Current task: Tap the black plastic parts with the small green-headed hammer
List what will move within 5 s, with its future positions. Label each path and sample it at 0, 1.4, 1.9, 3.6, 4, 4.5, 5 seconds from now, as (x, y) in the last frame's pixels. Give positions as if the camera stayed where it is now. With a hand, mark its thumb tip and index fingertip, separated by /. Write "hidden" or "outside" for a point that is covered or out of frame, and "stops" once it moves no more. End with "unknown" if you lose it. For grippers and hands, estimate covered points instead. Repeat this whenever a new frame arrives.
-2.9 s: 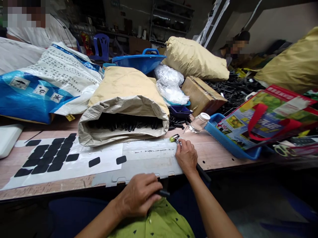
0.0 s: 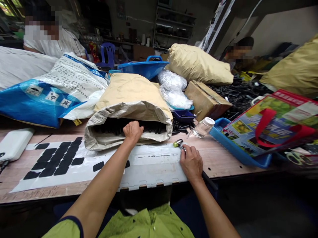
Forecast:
small green-headed hammer: (182, 148) (170, 160) (166, 161) (182, 149) stops
left hand: (142, 126)/(137, 128) (156, 160)/(158, 157) (156, 160)/(157, 157) unknown
right hand: (183, 151)/(183, 146) (173, 164)/(168, 157) (168, 165)/(163, 158) (184, 151)/(183, 146) stops

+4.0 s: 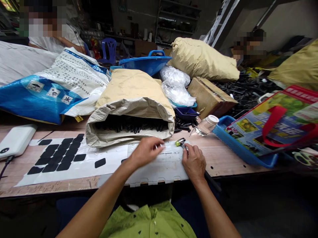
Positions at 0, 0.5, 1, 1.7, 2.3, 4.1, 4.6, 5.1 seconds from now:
small green-headed hammer: (184, 147) (185, 147) (184, 147) (181, 148) (169, 158) (184, 147) stops
left hand: (163, 148)/(165, 148) (149, 128)/(146, 128) (157, 152)/(156, 150) (157, 158)/(158, 156) (158, 159)/(159, 155) unknown
right hand: (186, 149)/(185, 145) (186, 150)/(185, 145) (186, 150)/(185, 145) (183, 151)/(180, 146) (171, 162)/(167, 155) (186, 149)/(185, 144) stops

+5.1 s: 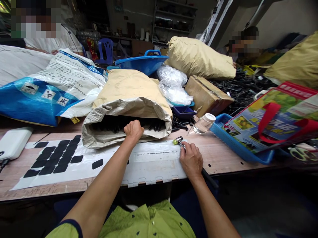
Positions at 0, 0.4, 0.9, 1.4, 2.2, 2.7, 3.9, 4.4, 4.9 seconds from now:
small green-headed hammer: (182, 145) (182, 146) (182, 145) (182, 146) (168, 158) (167, 158) (183, 147) stops
black plastic part: hidden (150, 137) (155, 158) (155, 157) (155, 156) (155, 156) (167, 203) hidden hidden
left hand: (140, 129)/(138, 128) (151, 138)/(151, 135) (157, 160)/(157, 155) (155, 159)/(157, 155) (156, 158)/(158, 155) (157, 158)/(158, 155) (164, 207)/(171, 202) (147, 200)/(150, 191) (156, 162)/(157, 164)
right hand: (183, 148)/(182, 143) (183, 148)/(182, 143) (183, 148)/(182, 143) (183, 148)/(182, 143) (172, 161)/(167, 154) (170, 161)/(165, 153) (185, 149)/(184, 144) stops

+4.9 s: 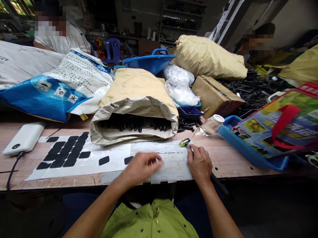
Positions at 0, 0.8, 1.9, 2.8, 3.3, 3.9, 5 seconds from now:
small green-headed hammer: (189, 147) (189, 148) (178, 154) (181, 150) (190, 147) stops
black plastic part: hidden (148, 136) (162, 155) (162, 155) (162, 156) (174, 206) hidden
left hand: (162, 162)/(163, 164) (148, 138)/(147, 136) (162, 157)/(162, 154) (161, 158)/(161, 155) (160, 160)/(160, 156) (171, 206)/(172, 203) (150, 124)/(153, 122)
right hand: (191, 150)/(191, 145) (191, 150)/(190, 145) (180, 156)/(176, 149) (185, 153)/(181, 147) (191, 150)/(191, 145) stops

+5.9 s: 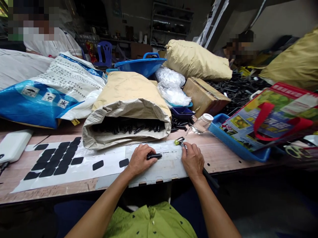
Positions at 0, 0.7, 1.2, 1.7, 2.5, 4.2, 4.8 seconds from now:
small green-headed hammer: (183, 146) (184, 146) (179, 149) (167, 157) (160, 158) (185, 148) (185, 147)
left hand: (156, 158)/(155, 154) (156, 157)/(156, 154) (156, 157)/(157, 154) (157, 157)/(157, 154) (156, 157)/(156, 155) (150, 136)/(150, 132) (148, 141)/(149, 138)
right hand: (185, 148)/(184, 143) (185, 148)/(185, 143) (183, 151)/(179, 144) (170, 161)/(165, 152) (164, 162)/(159, 154) (209, 129)/(212, 120) (189, 151)/(190, 150)

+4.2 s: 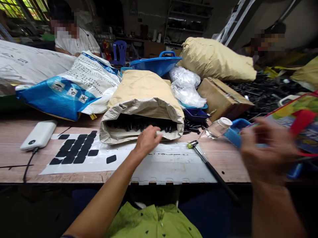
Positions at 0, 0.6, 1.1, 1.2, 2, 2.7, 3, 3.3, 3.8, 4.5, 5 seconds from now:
small green-headed hammer: (200, 153) (199, 152) (200, 152) (199, 152) (180, 161) (197, 154) stops
black plastic part: hidden (160, 139) (165, 158) (165, 157) (166, 157) (166, 158) (169, 166) (165, 199) hidden hidden hidden
black plastic part: hidden hidden hidden hidden hidden hidden hidden hidden hidden (153, 129) (168, 155)
left hand: (163, 137)/(163, 133) (160, 142)/(161, 139) (166, 160)/(166, 156) (166, 160)/(166, 156) (167, 160)/(168, 156) (167, 160)/(167, 157) (171, 171)/(172, 167) (166, 206)/(168, 199) (172, 220)/(175, 212) (149, 131)/(154, 129) (168, 157)/(169, 155)
right hand: (231, 136)/(234, 127) (202, 157)/(203, 156) (202, 157)/(203, 156) (202, 157)/(203, 157) (185, 169)/(180, 158) (200, 159)/(198, 152) stops

